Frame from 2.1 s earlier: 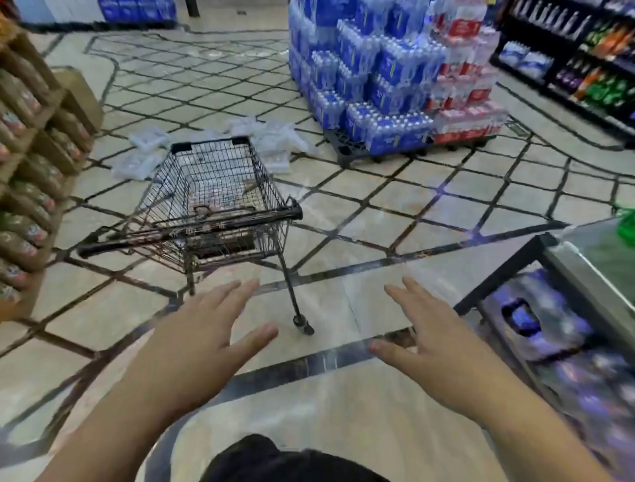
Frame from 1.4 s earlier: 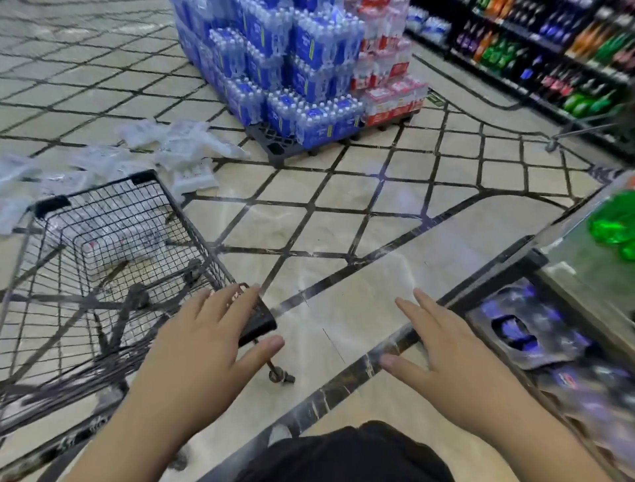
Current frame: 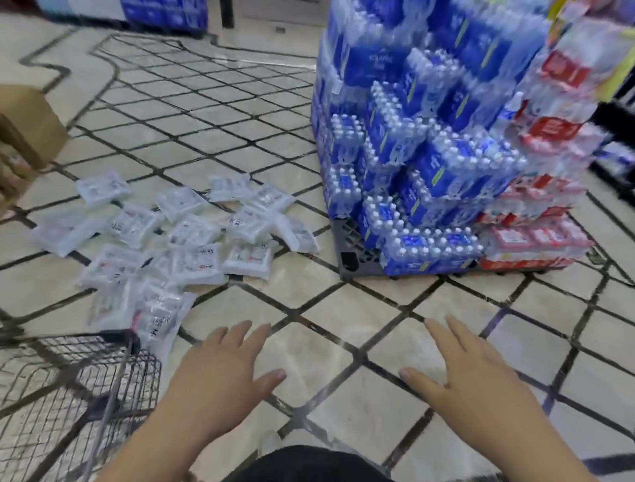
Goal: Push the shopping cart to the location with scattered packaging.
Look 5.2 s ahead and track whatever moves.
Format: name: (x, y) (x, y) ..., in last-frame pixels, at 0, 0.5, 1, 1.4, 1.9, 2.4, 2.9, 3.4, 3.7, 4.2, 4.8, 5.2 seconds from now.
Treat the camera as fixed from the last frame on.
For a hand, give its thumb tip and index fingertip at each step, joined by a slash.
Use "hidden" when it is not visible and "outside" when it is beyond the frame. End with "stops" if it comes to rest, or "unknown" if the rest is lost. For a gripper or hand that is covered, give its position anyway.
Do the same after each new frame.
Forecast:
black wire shopping cart: (65, 407) (65, 407) (65, 407) (65, 407) (65, 407) (65, 407) (65, 407) outside outside (82, 471) (125, 390) (130, 363)
left hand: (287, 368)/(273, 317) (295, 220)/(272, 214) (216, 224)/(177, 232) (116, 220)/(77, 233) (83, 223)/(43, 254) (115, 282)/(95, 331) (43, 439)/outside (63, 467)/outside (72, 462)/outside (133, 383)/(119, 405) (165, 297)/(149, 314) (166, 267)/(151, 285)
right hand: (400, 363)/(424, 312) (363, 221)/(374, 207) (276, 156)/(269, 147) (177, 155)/(167, 144) (126, 160)/(107, 153) (115, 224)/(85, 229) (96, 351)/(53, 343) (76, 378)/(50, 350) (99, 358)/(63, 336) (137, 314)/(112, 293) (150, 253)/(133, 242) (148, 233)/(133, 224)

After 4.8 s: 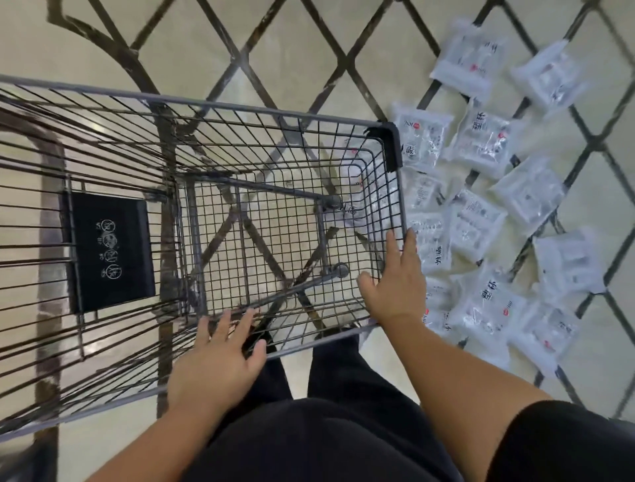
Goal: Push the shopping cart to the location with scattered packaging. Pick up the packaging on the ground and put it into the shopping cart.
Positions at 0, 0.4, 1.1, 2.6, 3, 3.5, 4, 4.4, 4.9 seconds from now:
black wire shopping cart: (223, 238) (277, 227) (251, 220) (243, 174) stops
clear pack of plastic cups: (467, 382) (467, 382) (467, 382) (467, 382) (467, 382) (467, 382) (464, 379) (534, 420) outside
left hand: (263, 339)/(251, 303) (321, 324)/(303, 291) (306, 311)/(289, 275) outside/(620, 481) outside/(623, 462) (487, 380)/(494, 354) (466, 392)/(466, 365) (536, 439)/(525, 401) outside
right hand: (365, 272)/(393, 234) (410, 257)/(435, 218) (393, 257)/(428, 217) outside outside (473, 424)/(481, 430) (462, 388)/(467, 400) (530, 442)/(531, 449) outside

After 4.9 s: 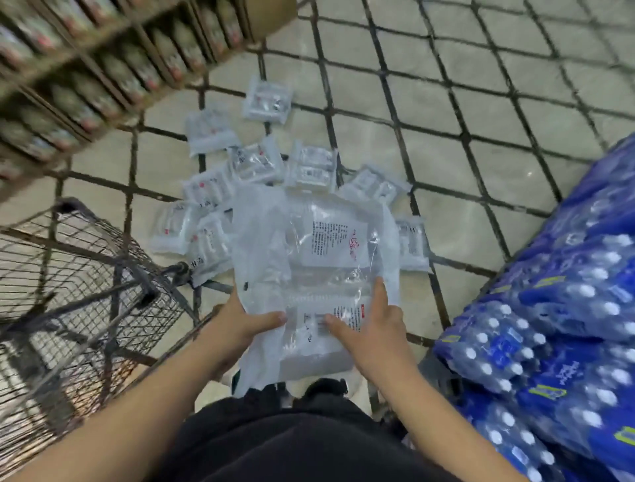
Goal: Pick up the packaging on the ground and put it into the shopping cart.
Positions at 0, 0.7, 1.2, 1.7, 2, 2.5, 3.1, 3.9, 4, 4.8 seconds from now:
clear pack of plastic cups: (316, 278) outside outside outside (2, 359) (38, 347) stops
left hand: (291, 318)/(279, 280) outside outside outside outside (32, 377)/outside outside outside outside (191, 388)/(187, 330)
right hand: (323, 313)/(377, 268) outside outside outside (4, 362)/(29, 318) (55, 370)/(58, 324) outside (16, 470)/(70, 396) (37, 471)/(92, 398) (301, 410)/(352, 364)

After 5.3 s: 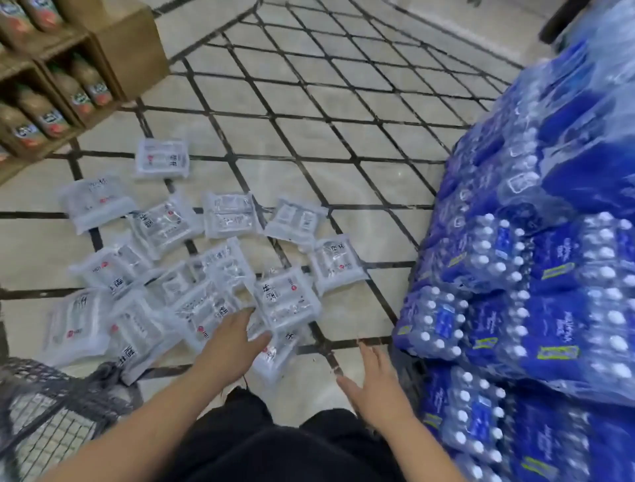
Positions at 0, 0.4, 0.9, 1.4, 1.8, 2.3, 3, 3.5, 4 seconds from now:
clear pack of plastic cups: (287, 299) (287, 299) (287, 299) (282, 298) (277, 283) (263, 313) outside outside outside
left hand: (270, 328)/(251, 304) (246, 305)/(233, 296) (270, 305)/(250, 299) (282, 306)/(257, 294) (276, 293)/(230, 274) (278, 337)/(174, 334) outside unknown
right hand: (339, 375)/(363, 340) (324, 352)/(335, 331) (303, 300)/(310, 287) (296, 303)/(307, 283) (301, 288)/(316, 256) (312, 303)/(310, 236) outside outside outside

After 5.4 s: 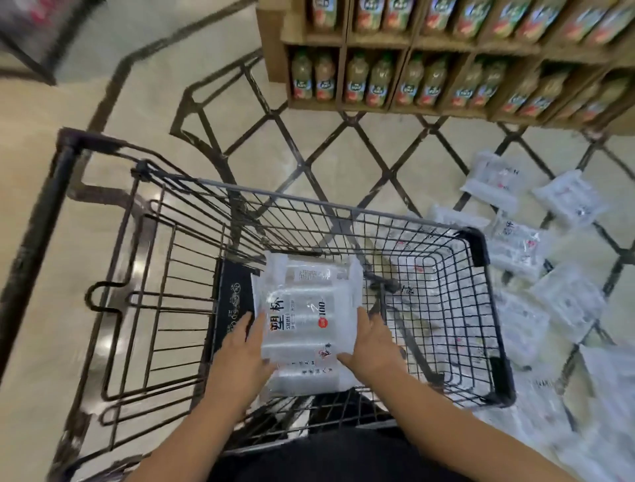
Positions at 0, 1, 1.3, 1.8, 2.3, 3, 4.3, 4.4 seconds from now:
clear pack of plastic cups: (306, 336) (308, 312) stops
clear pack of plastic cups: (480, 422) (480, 422) (480, 422) (480, 422) (480, 422) (480, 422) (528, 443) (573, 453)
left hand: (280, 360)/(262, 307) (226, 455)/(236, 383) outside/(283, 412) outside outside (472, 430)/(452, 407) (507, 456)/(488, 417) (547, 470)/(521, 424)
right hand: (337, 352)/(362, 304) outside outside outside outside (498, 463)/(513, 455) (523, 472)/(538, 468) outside

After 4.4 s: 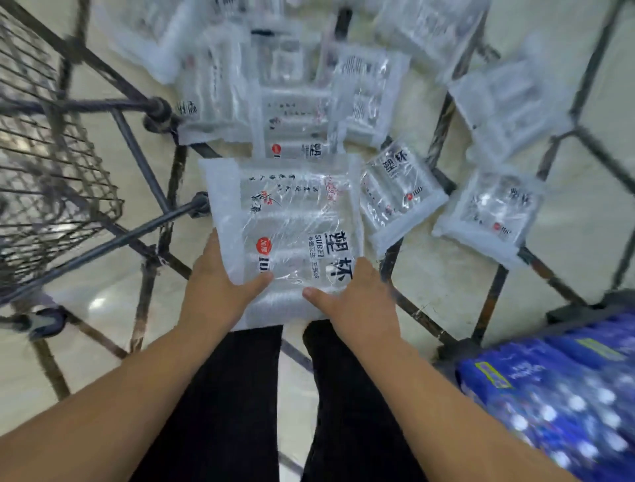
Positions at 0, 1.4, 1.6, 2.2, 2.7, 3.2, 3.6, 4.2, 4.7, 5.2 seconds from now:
clear pack of plastic cups: (290, 237) hidden hidden outside outside hidden hidden hidden hidden hidden

